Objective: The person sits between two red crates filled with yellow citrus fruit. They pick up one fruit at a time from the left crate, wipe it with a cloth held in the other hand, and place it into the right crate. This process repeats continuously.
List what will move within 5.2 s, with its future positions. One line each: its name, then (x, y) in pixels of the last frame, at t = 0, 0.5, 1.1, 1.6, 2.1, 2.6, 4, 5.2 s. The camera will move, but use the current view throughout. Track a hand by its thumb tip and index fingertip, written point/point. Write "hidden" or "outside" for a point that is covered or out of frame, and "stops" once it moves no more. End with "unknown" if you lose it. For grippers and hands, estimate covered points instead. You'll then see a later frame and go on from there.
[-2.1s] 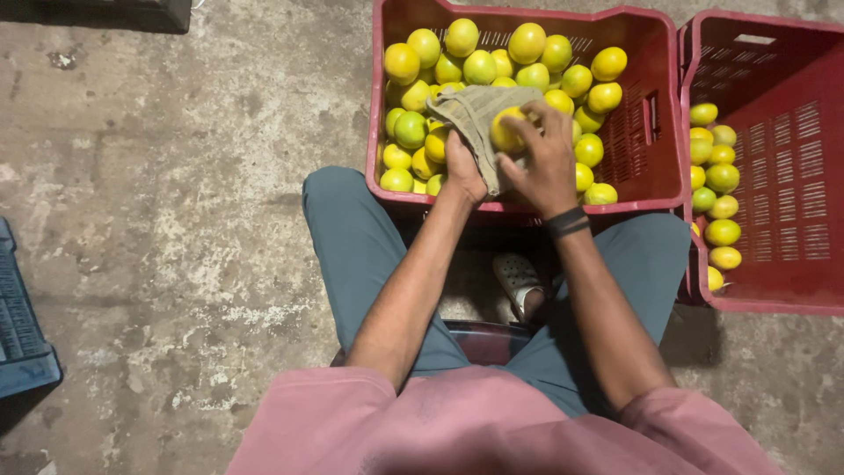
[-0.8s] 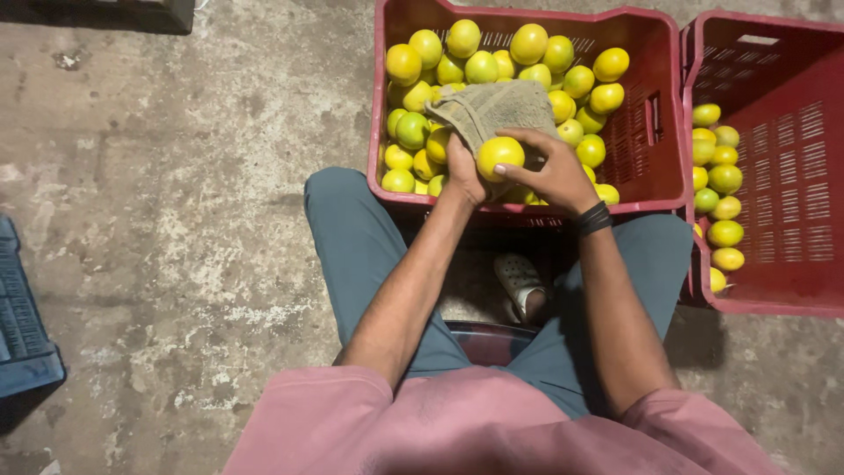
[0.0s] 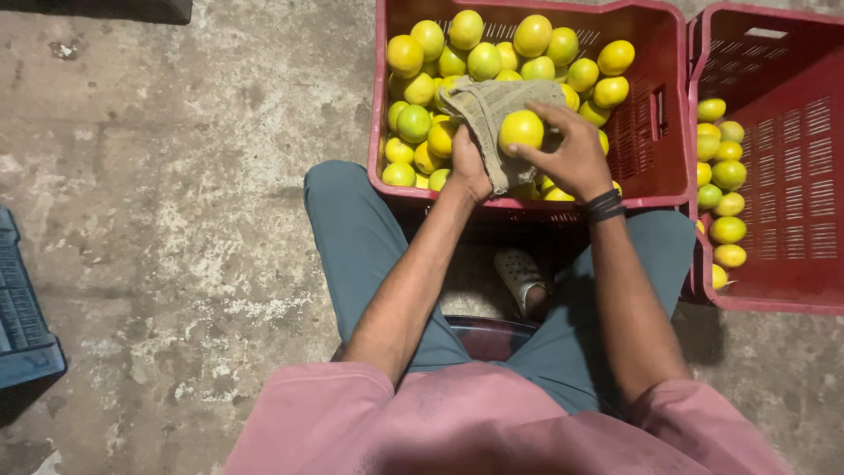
yellow citrus fruit: (521, 132) (517, 147) (517, 134) (520, 157) (515, 147) (530, 137) (524, 147) (760, 173)
left hand: (476, 113)/(514, 103) (465, 116)/(502, 98) (473, 115)/(511, 104) (459, 112)/(494, 94) (479, 118)/(514, 109) (472, 114)/(507, 103) stops
right hand: (516, 151)/(531, 104) (521, 146)/(535, 107) (508, 142)/(532, 112) (507, 176)/(534, 134) (499, 169)/(525, 117) (519, 160)/(537, 113) (515, 170)/(536, 126) (750, 170)/(753, 165)

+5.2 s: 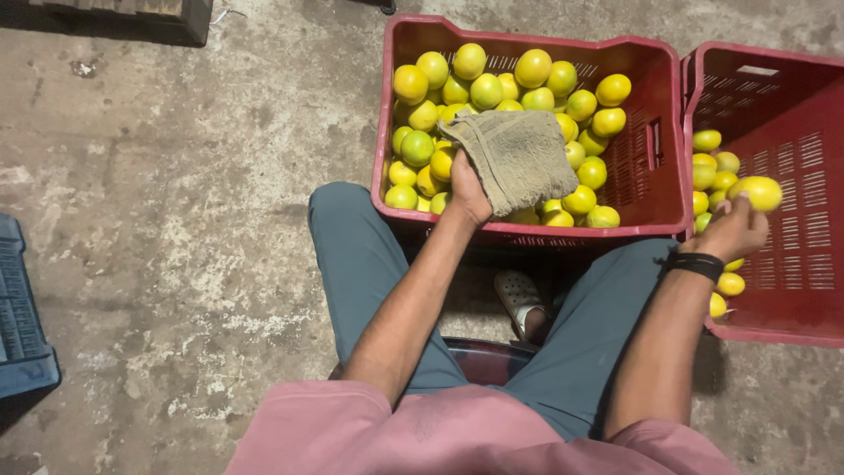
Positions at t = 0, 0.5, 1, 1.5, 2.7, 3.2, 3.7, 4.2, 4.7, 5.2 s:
left hand: (468, 136)/(507, 123) (465, 134)/(499, 120) (455, 133)/(492, 117) (453, 135)/(490, 119) (460, 141)/(495, 127) (463, 139)/(499, 131) stops
right hand: (745, 191)/(748, 186) (546, 164)/(567, 140) (539, 201)/(544, 187) (544, 217)/(549, 212) (500, 182)/(510, 146) (507, 171)/(514, 168) (494, 179)/(519, 148) (505, 167)/(518, 149) (505, 160)/(526, 133) (491, 181)/(506, 153)

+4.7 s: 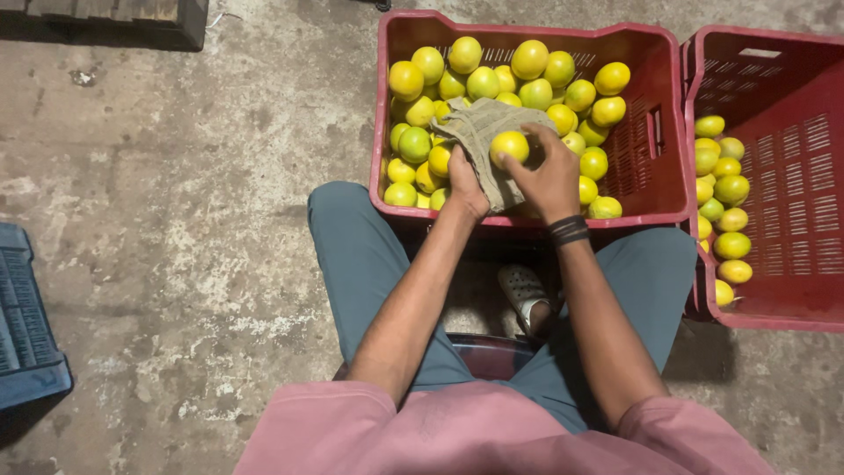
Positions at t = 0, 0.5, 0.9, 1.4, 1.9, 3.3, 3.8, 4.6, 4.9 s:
yellow citrus fruit: (509, 149) (499, 168) (511, 151) (514, 173) (520, 133) (506, 153) (503, 169) (501, 181) (526, 135)
right hand: (502, 155)/(523, 127) (488, 177)/(504, 148) (503, 165)/(517, 131) (513, 184)/(519, 153) (509, 157)/(524, 122) (508, 171)/(509, 132) (501, 184)/(518, 143) (501, 205)/(495, 155) (518, 155)/(523, 112)

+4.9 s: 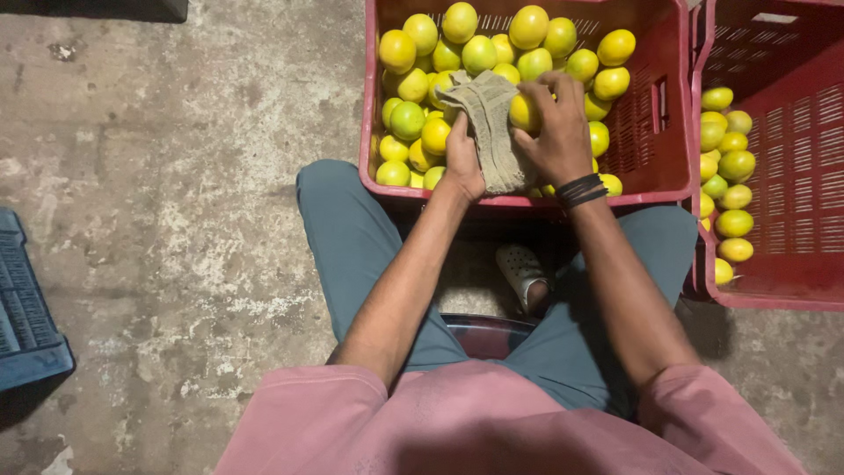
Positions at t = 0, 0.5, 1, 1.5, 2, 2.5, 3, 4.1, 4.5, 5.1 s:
yellow citrus fruit: (526, 111) (504, 153) (500, 131) (517, 110) (517, 146) (496, 156) (521, 130) (499, 157) (530, 124) (524, 173)
right hand: (517, 132)/(524, 85) (494, 168)/(501, 126) (499, 154)/(511, 109) (505, 138)/(529, 82) (509, 153)/(527, 119) (483, 173)/(498, 137) (517, 155)/(529, 109) (492, 181)/(508, 155) (527, 150)/(538, 100) (522, 195)/(530, 160)

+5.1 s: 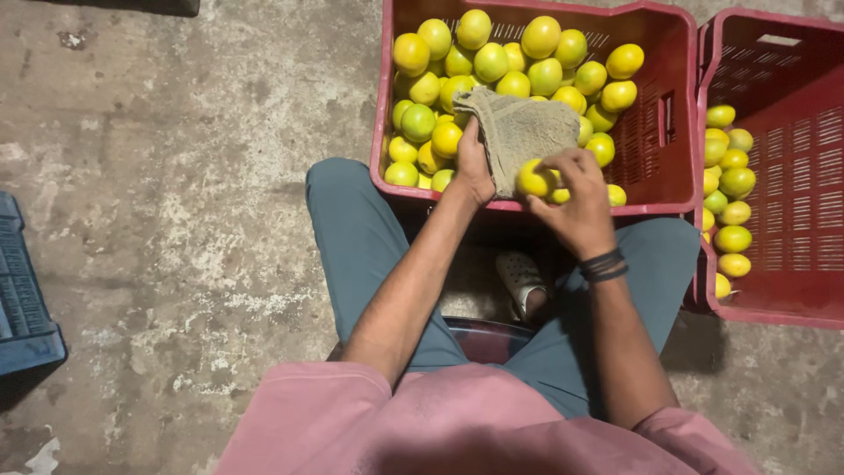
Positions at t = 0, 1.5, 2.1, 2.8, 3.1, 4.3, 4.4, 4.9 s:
yellow citrus fruit: hidden hidden (533, 140) (523, 153) (561, 114) (514, 160) (515, 164) (525, 125)
right hand: (532, 199)/(543, 165) (580, 168)/(595, 151) (540, 158)/(552, 116) (516, 172)/(533, 130) (547, 142)/(568, 96) (506, 168)/(517, 135) (510, 160)/(518, 139) (513, 146)/(543, 109)

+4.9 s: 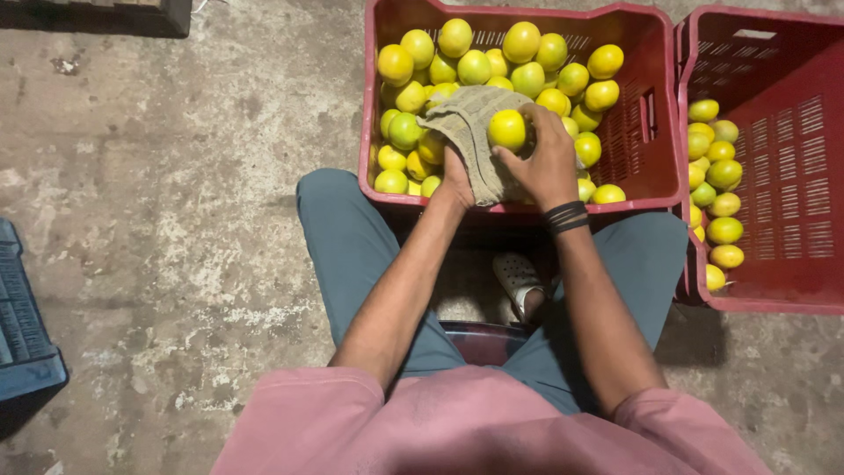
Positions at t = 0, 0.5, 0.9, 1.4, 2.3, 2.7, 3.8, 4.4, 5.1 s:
yellow citrus fruit: (508, 129) (506, 153) (504, 132) (504, 145) (503, 134) (502, 159) stops
right hand: (497, 150)/(524, 113) (516, 145)/(528, 134) (498, 158)/(520, 117) (512, 148)/(524, 118) (501, 167)/(514, 122) (512, 153)/(525, 137) (500, 149)/(517, 140) (496, 149)/(516, 145) (502, 142)/(518, 145)

